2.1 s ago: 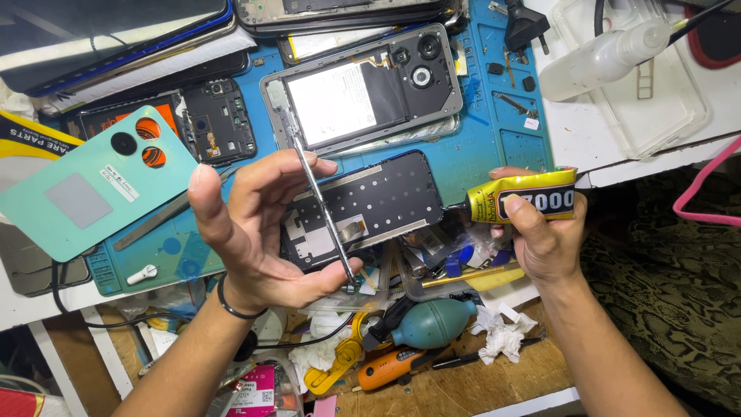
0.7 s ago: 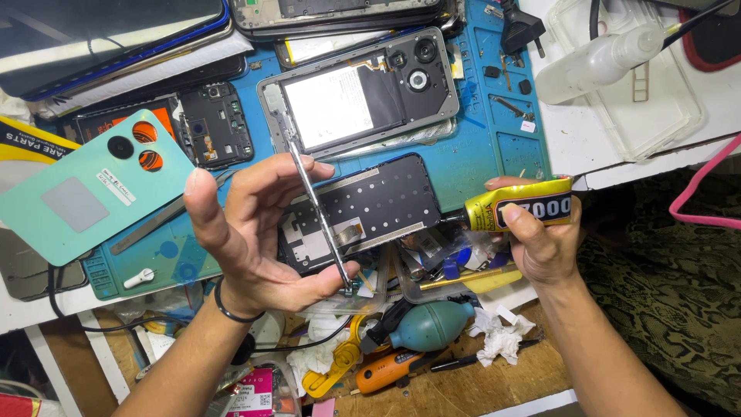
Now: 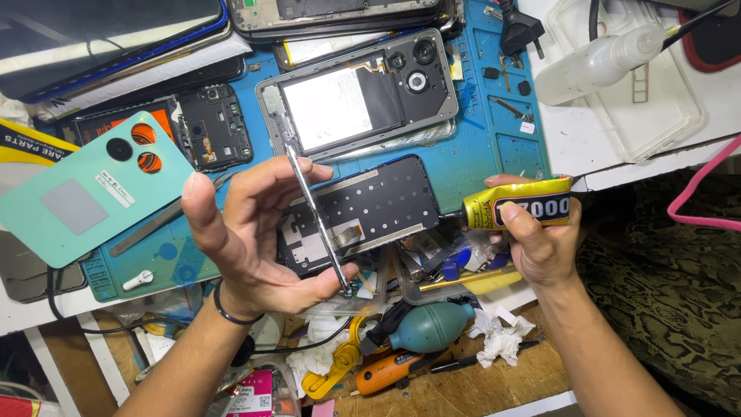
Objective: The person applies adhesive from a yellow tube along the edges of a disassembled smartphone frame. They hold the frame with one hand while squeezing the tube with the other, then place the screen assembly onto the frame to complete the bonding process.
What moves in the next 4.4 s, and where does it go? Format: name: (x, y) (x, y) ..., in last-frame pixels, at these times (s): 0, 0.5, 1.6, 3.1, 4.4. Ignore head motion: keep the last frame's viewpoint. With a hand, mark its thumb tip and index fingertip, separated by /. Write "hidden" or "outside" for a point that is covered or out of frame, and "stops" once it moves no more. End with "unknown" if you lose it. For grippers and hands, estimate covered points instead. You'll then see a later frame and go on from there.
yellow adhesive tube: (515, 205) (516, 205) (578, 281) (525, 193) (517, 190)
black phone screen assembly: (317, 217) (317, 217) (322, 213) (312, 230) (313, 238)
right hand: (507, 207)/(495, 189) (507, 207)/(496, 189) (584, 296)/(554, 284) (514, 196)/(503, 173) (507, 191)/(499, 174)

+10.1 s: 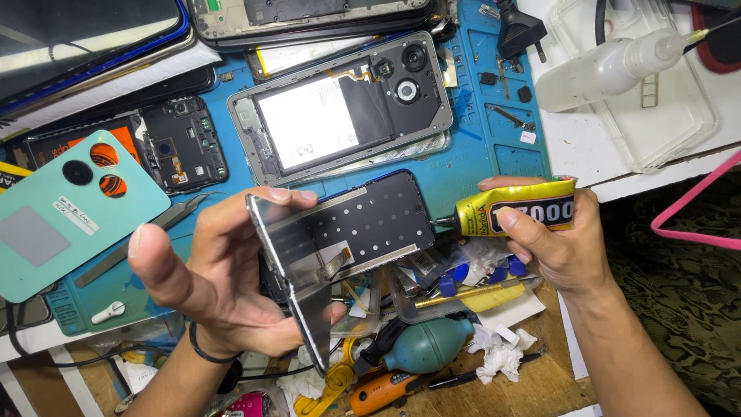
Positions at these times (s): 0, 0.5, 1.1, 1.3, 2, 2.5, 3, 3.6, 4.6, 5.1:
yellow adhesive tube: (513, 208) (516, 213) (558, 350) outside outside outside outside outside outside outside
black phone screen assembly: (294, 277) (294, 276) (305, 254) (309, 253) (346, 256) (377, 271) (391, 269) (384, 254) (398, 212) (398, 219)
left hand: (336, 313)/(137, 247) (334, 312)/(140, 244) (334, 306)/(136, 244) (338, 298)/(129, 252) (360, 295)/(208, 253) (374, 300)/(280, 270) (381, 298)/(311, 257) (398, 284)/(342, 231) (330, 416)/outside outside
right hand: (502, 213)/(489, 192) (506, 216)/(489, 195) (558, 356)/(528, 338) outside/(553, 404) outside outside outside (419, 292)/(408, 198) (457, 254)/(450, 195) (452, 264)/(446, 201)

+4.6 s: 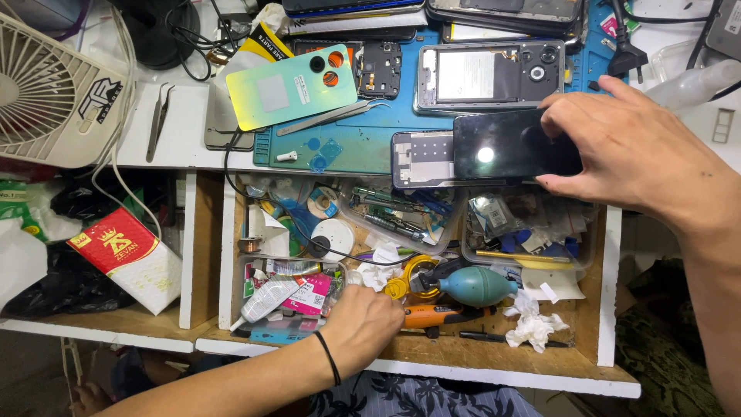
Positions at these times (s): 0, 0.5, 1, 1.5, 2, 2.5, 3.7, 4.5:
yellow adhesive tube: (326, 245) (283, 175) (315, 117) (388, 120) (400, 121) stops
left hand: (384, 315)/(380, 326) (259, 181)/(273, 167) (310, 131)/(330, 112) (400, 138)/(389, 118) (406, 139)/(400, 121) (409, 139)/(404, 121) (407, 140)/(401, 122) (402, 140)/(396, 124)
right hand: (548, 188)/(560, 137) (542, 193)/(556, 140) (542, 193)/(558, 141) (538, 188)/(556, 140) (537, 177)/(557, 135) (537, 180)/(559, 137) stops

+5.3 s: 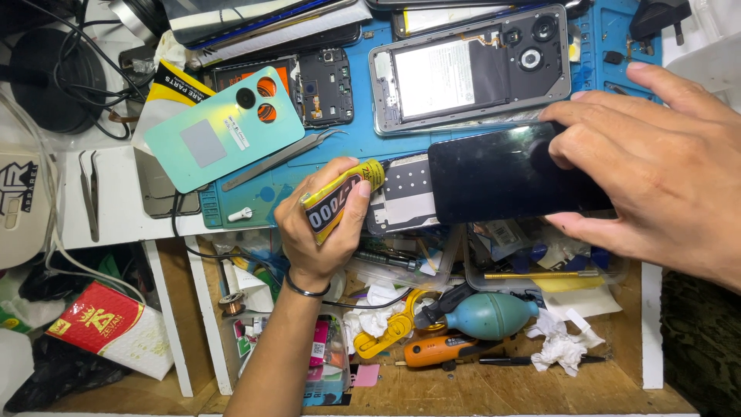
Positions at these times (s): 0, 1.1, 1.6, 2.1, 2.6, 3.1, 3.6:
yellow adhesive tube: (340, 198) (327, 201) (326, 202) (319, 203) (318, 205) (316, 207) (313, 208)
left hand: (362, 184)/(352, 164) (348, 186)/(340, 168) (347, 187)/(336, 170) (339, 186)/(330, 171) (339, 188)/(330, 173) (337, 189)/(327, 175) (335, 192)/(323, 175)

